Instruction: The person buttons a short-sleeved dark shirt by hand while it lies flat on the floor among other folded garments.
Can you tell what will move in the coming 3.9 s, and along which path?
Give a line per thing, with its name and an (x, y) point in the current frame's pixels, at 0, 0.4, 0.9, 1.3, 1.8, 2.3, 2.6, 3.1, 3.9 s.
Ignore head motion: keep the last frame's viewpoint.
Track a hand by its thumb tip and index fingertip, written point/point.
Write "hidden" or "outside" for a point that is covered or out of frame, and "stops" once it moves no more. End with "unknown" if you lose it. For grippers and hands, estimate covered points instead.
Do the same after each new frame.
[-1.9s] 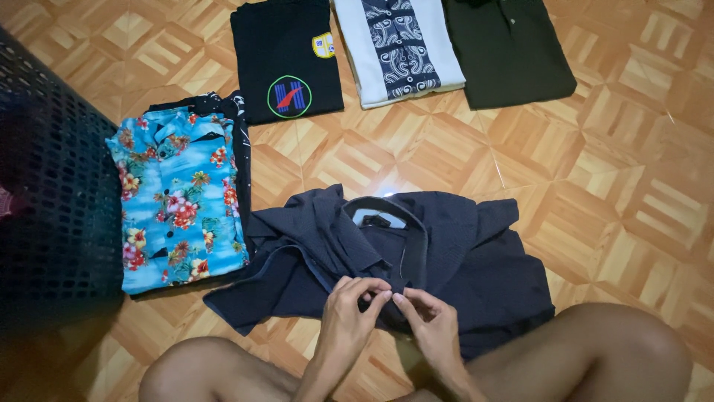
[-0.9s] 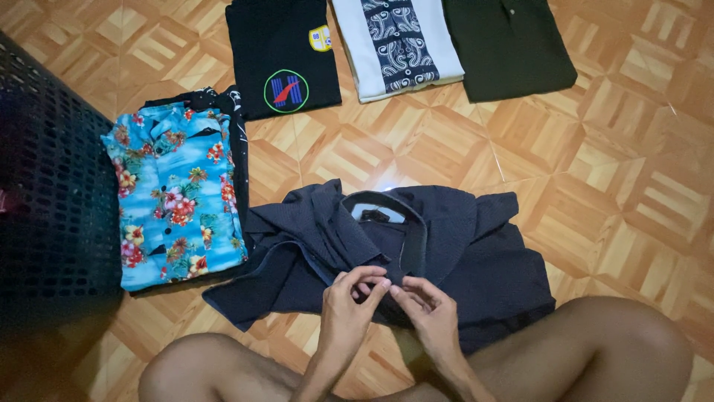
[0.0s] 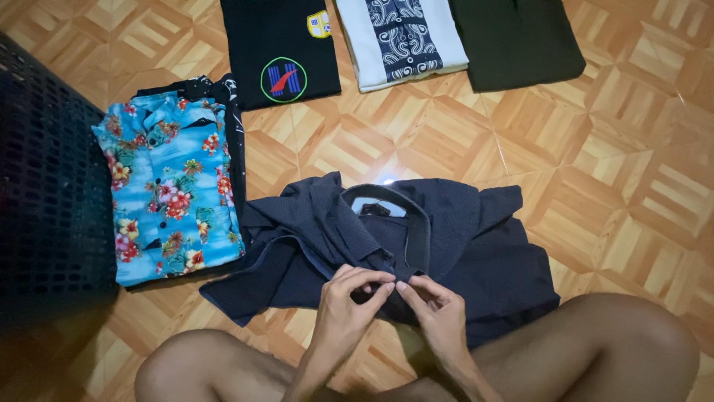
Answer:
left hand: (394, 286)/(396, 281) (385, 281)/(388, 276) (385, 283)/(391, 276) (390, 282)/(392, 284) (396, 286)/(392, 278) (383, 273)/(384, 274) (386, 277)/(387, 275) (391, 274)/(390, 275) (324, 196)/(314, 169)
right hand: (400, 287)/(404, 285) (396, 292)/(395, 288) (398, 288)/(398, 287) (393, 291)/(396, 289) (397, 288)/(400, 289) (395, 287)/(396, 282) (399, 282)/(398, 280) (396, 280)/(394, 280) (445, 178)/(446, 160)

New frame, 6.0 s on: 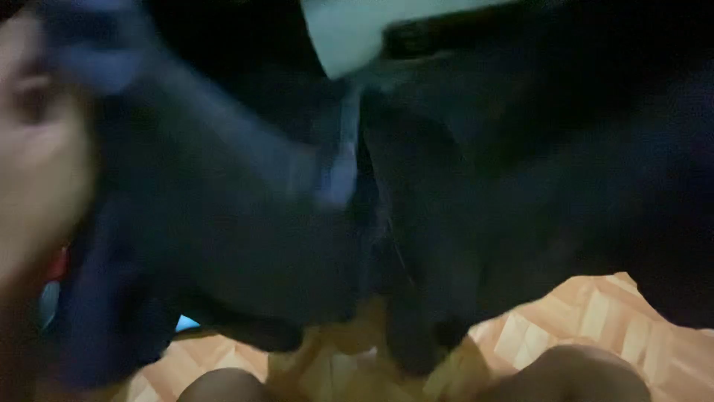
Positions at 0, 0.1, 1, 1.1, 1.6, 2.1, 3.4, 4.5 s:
navy short-sleeved button-up shirt: (385, 195) (396, 228) (402, 294) stops
left hand: (81, 64)/(62, 5) (197, 79)/(196, 58) (378, 297)/(372, 288) (378, 297)/(373, 288) (381, 303)/(377, 296) (378, 310)/(377, 311) (393, 278)/(393, 275) (391, 274)/(391, 270)

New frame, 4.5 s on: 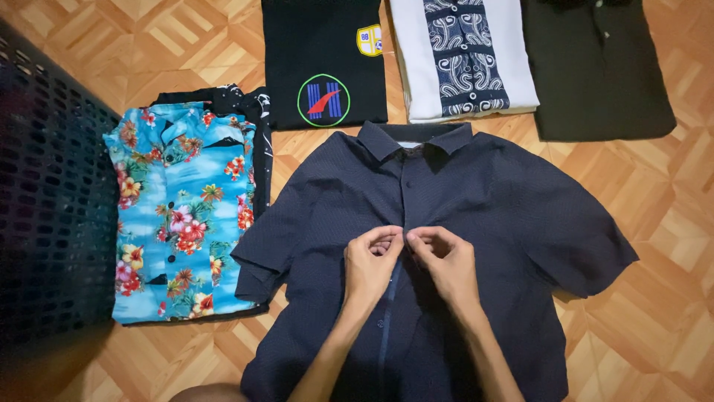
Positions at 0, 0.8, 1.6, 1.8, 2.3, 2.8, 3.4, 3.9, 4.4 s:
left hand: (401, 236)/(401, 230) (401, 232)/(399, 227) (389, 254)/(387, 248) (391, 271)/(389, 262) (389, 258)/(390, 258) (390, 268)/(391, 265) stops
right hand: (408, 239)/(409, 234) (411, 237)/(410, 233) (424, 253)/(419, 248) (423, 266)/(422, 262) (406, 282)/(405, 267) (416, 266)/(429, 276) (405, 265)/(406, 262) (404, 269)/(402, 263) (405, 271)/(397, 265)

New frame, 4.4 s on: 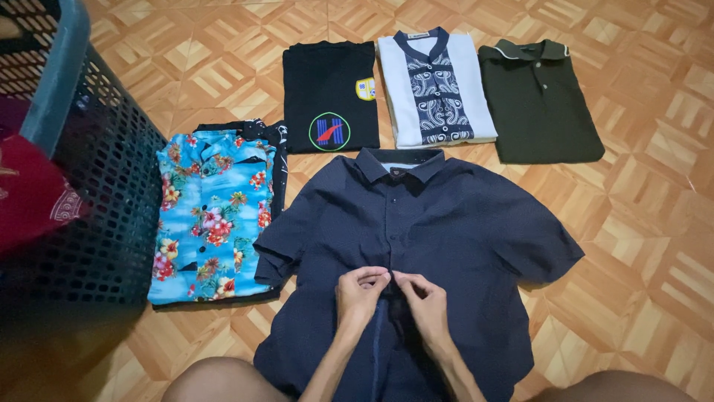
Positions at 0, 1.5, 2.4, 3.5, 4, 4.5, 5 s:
left hand: (387, 275)/(388, 273) (389, 275)/(388, 272) (376, 291)/(379, 293) (390, 295)/(390, 291) stops
right hand: (397, 279)/(390, 275) (399, 280)/(395, 277) (402, 298)/(408, 300) (397, 295)/(392, 295) (394, 298)/(397, 296) (395, 295)/(394, 293) (399, 293)/(395, 292)

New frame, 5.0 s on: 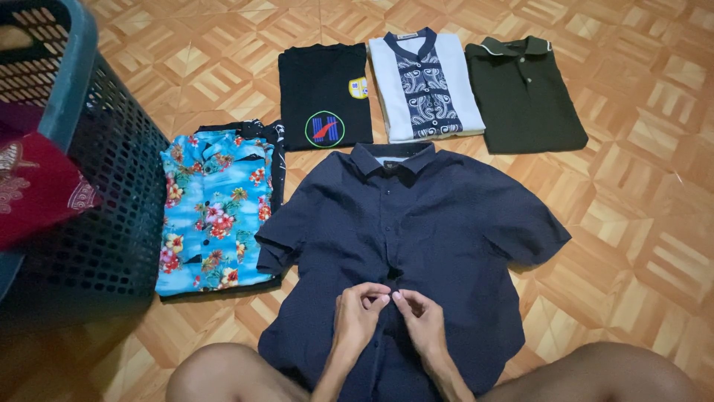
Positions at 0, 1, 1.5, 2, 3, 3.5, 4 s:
right hand: (395, 295)/(392, 294) (392, 296)/(391, 294) (392, 295)/(390, 297) (390, 295)/(382, 295) (386, 297)/(378, 299) (390, 296)/(391, 293) (392, 295)/(390, 292)

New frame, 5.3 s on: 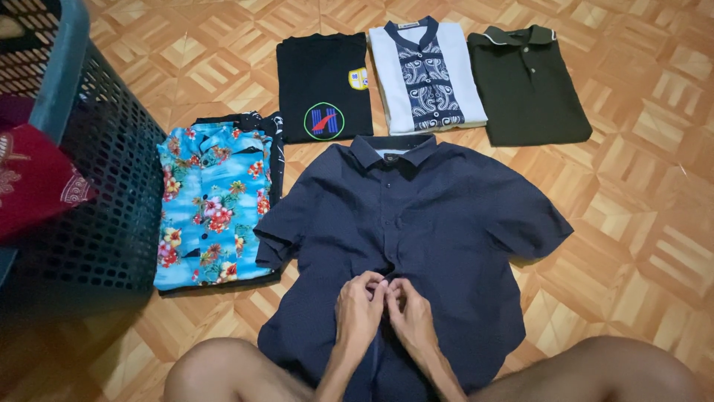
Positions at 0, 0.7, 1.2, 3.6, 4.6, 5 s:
navy short-sleeved button-up shirt: (397, 252) (399, 254) (401, 242) (482, 171) (389, 212) (390, 212)
left hand: (384, 283)/(383, 283) (379, 274)/(374, 268) (368, 163)/(369, 156) (119, 38)/(132, 42) (378, 284)/(365, 285) (376, 301)/(365, 289)
right hand: (388, 291)/(388, 293) (391, 284)/(387, 289) (468, 199)/(463, 200) unknown

